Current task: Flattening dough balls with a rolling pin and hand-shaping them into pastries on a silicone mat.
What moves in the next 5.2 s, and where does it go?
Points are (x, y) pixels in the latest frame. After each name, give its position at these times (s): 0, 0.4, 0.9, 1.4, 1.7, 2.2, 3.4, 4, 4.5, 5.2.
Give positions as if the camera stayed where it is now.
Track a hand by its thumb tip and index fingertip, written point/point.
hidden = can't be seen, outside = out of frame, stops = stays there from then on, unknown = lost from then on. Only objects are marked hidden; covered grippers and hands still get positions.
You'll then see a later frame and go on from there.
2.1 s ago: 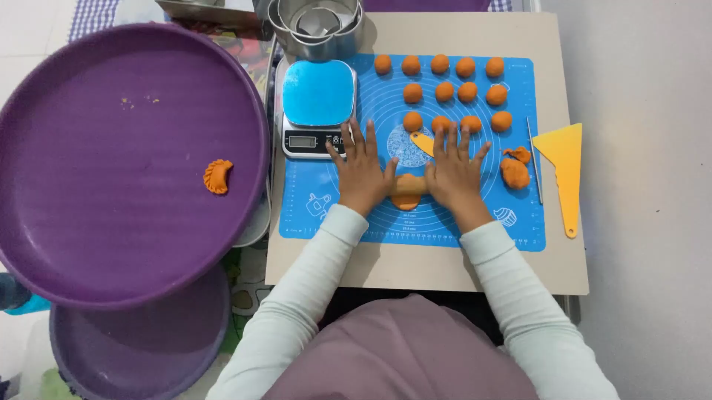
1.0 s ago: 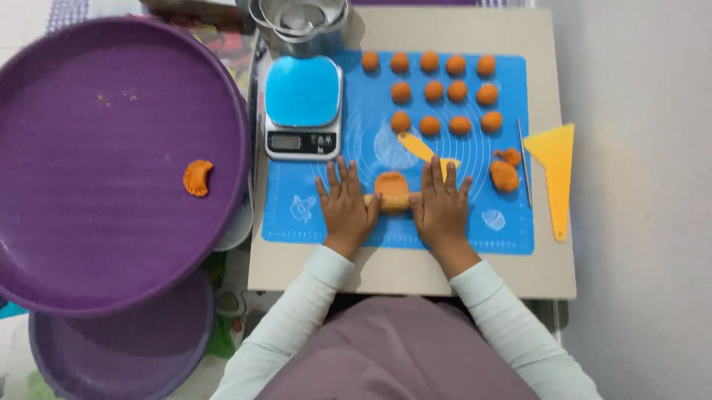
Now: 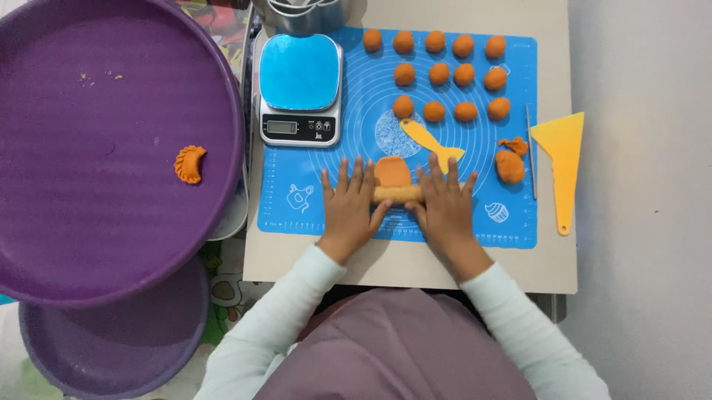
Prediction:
wooden rolling pin: (398, 193) (450, 195) (531, 174) (487, 169) (404, 203) (402, 194) (399, 201) (396, 180) (396, 205) (396, 183)
flat orange dough disc: (393, 177) (393, 187) (406, 192) (394, 190) stops
left hand: (392, 203)/(372, 163) (394, 165)/(394, 150) (393, 185)/(396, 182) (373, 195)/(366, 184) (366, 181)/(361, 156) (389, 166)/(368, 132) (378, 192)/(360, 157) (385, 153)/(352, 112) (385, 211)/(355, 172) (394, 167)/(354, 120)
right hand: (404, 203)/(418, 167) (466, 215)/(491, 196) (501, 208)/(507, 188) (472, 205)/(487, 185) (428, 207)/(421, 189) (416, 181)/(418, 146) (414, 199)/(429, 163) (407, 158)/(423, 120) (412, 208)/(432, 173) (403, 162)/(431, 119)

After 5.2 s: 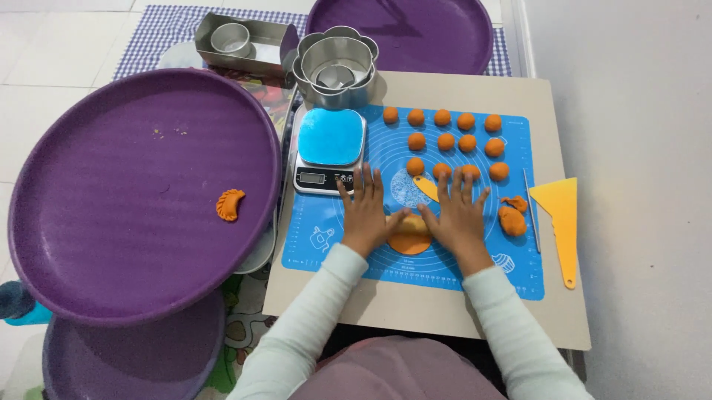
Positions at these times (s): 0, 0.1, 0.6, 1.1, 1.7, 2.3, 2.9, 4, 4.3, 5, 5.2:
wooden rolling pin: (412, 224) (411, 234) (411, 226) (408, 240) (411, 215) (410, 242) (410, 234) (528, 218) (498, 211) (410, 223) (407, 233)
flat orange dough disc: (409, 236) (409, 236) (409, 236) (409, 236) (409, 236) (409, 236) (409, 236) (425, 244) (406, 228) stops
left hand: (410, 211)/(377, 170) (407, 232)/(378, 189) (408, 220)/(378, 177) (408, 247)/(373, 203) (407, 194)/(376, 154) (407, 269)/(374, 217) (408, 248)/(381, 202) (417, 238)/(418, 234) (379, 239)/(363, 215) (392, 200)/(380, 177) (387, 222)/(376, 197)
right hand: (417, 207)/(442, 172) (420, 220)/(441, 189) (418, 210)/(441, 178) (421, 236)/(442, 201) (414, 190)/(442, 156) (421, 244)/(444, 212) (420, 231)/(435, 197) (519, 253)/(519, 241) (491, 247)/(500, 235) (427, 213)/(443, 189) (424, 237)/(439, 210)

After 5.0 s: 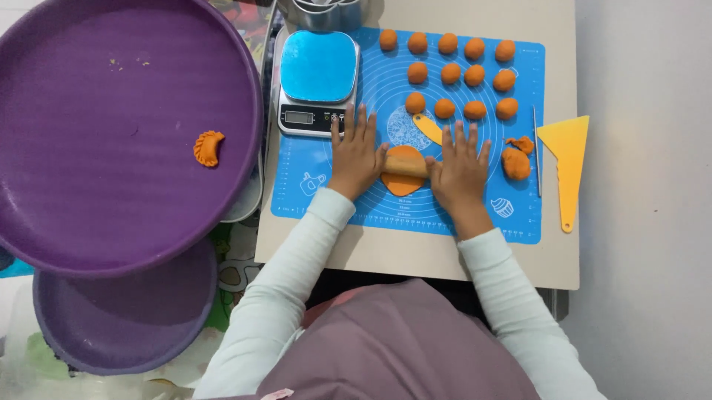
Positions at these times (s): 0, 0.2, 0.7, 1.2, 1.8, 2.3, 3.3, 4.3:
wooden rolling pin: (407, 167) (404, 178) (433, 200) (516, 193) (489, 180) (409, 178) (404, 204) (403, 163)
flat orange dough disc: (403, 172) (403, 172) (403, 172) (406, 176) (408, 190) (400, 186) stops
left hand: (388, 142)/(375, 115) (383, 167)/(371, 139) (393, 127)/(397, 123) (410, 156)/(415, 148) (385, 177)/(377, 139) (384, 151)/(370, 125) (399, 231)/(374, 182) (392, 133)/(354, 92)
right hand: (426, 156)/(445, 128) (422, 182)/(439, 153) (463, 222)/(468, 205) (514, 226)/(533, 210) (500, 216)/(513, 195) (432, 187)/(425, 167) (415, 198)/(427, 157) (407, 105)/(438, 64)

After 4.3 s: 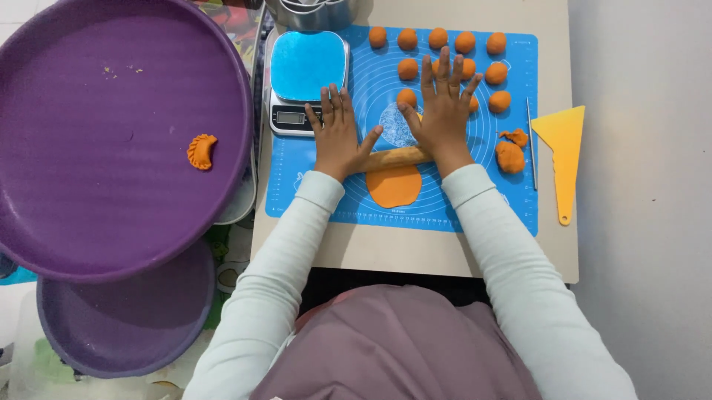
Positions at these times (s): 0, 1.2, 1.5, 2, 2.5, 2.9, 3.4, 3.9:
wooden rolling pin: (395, 158) (443, 196) (510, 182) (503, 178) (476, 171) (399, 188) (397, 167) (398, 147)
flat orange dough disc: (394, 183) (394, 183) (399, 184) (404, 191) (390, 166) stops
left hand: (383, 128)/(343, 88) (365, 149)/(371, 139) (399, 163)/(396, 147) (410, 187)/(404, 185) (358, 173)/(336, 141) (367, 161)/(350, 131) (385, 135)/(360, 97) (388, 96)/(357, 58)
right hand: (397, 99)/(427, 57) (451, 217)/(472, 188) (500, 196)/(514, 187) (496, 199)/(508, 188) (480, 189)/(492, 184) (410, 200)/(425, 184) (413, 151)/(429, 117) (410, 115)/(441, 69)

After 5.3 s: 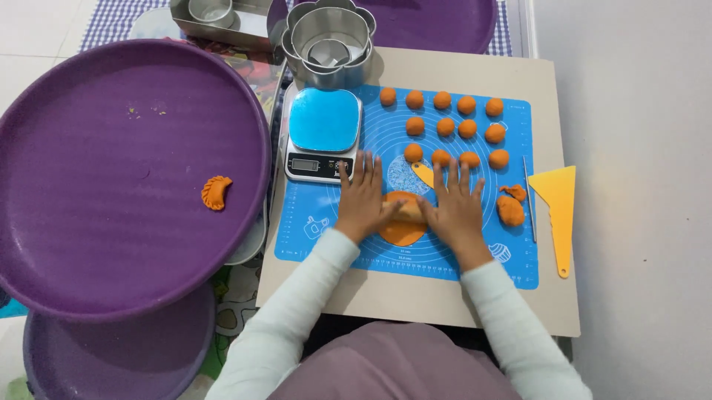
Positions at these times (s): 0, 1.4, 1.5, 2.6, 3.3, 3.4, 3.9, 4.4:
wooden rolling pin: (409, 211) (399, 235) (392, 239) (520, 260) (482, 241) (431, 252) (437, 245) (428, 213)
flat orange dough disc: (403, 220) (403, 220) (403, 220) (405, 226) (409, 234) stops
left hand: (406, 200)/(379, 157) (406, 207)/(402, 169) (392, 209)/(393, 177) (413, 207)/(416, 204) (369, 225)/(353, 186) (376, 227)/(365, 191) (407, 227)/(396, 194) (414, 176)/(397, 142)
right hand: (417, 198)/(436, 165) (398, 244)/(424, 214) (390, 250)/(413, 221) (488, 267)/(510, 242) (469, 260)/(485, 233) (443, 265)/(441, 239) (418, 250)/(417, 220) (428, 181)/(437, 149)

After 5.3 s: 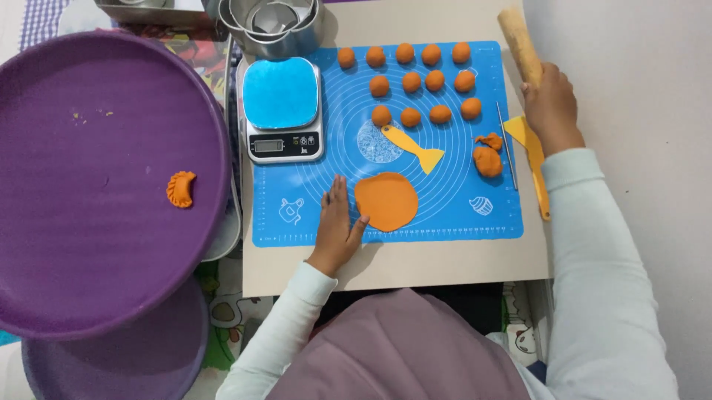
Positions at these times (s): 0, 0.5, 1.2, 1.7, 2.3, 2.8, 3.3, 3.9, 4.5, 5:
wooden rolling pin: (527, 60) (507, 69) (510, 84) stops
small orange dough scrap: (489, 140) (489, 140) (486, 140) (431, 194) (403, 244) (397, 224) (403, 223) (366, 218) (368, 225) (386, 229)
left hand: (367, 216)/(345, 178) (368, 213)/(345, 177) (363, 214)/(343, 180) (380, 217)/(385, 195) (406, 241)/(411, 258) (386, 211)/(410, 226) (398, 218)/(408, 233) (367, 221)/(377, 222) (365, 215)/(386, 227) (386, 215)/(406, 232)
right hand: (526, 82)/(537, 67) (509, 89)/(523, 65) (486, 141)/(479, 140) (428, 197)/(424, 193) (410, 239)/(414, 241) (422, 220)/(424, 213) (402, 219)/(403, 225) (490, 157)/(492, 158) (491, 159)/(491, 159) (380, 251)/(384, 212)

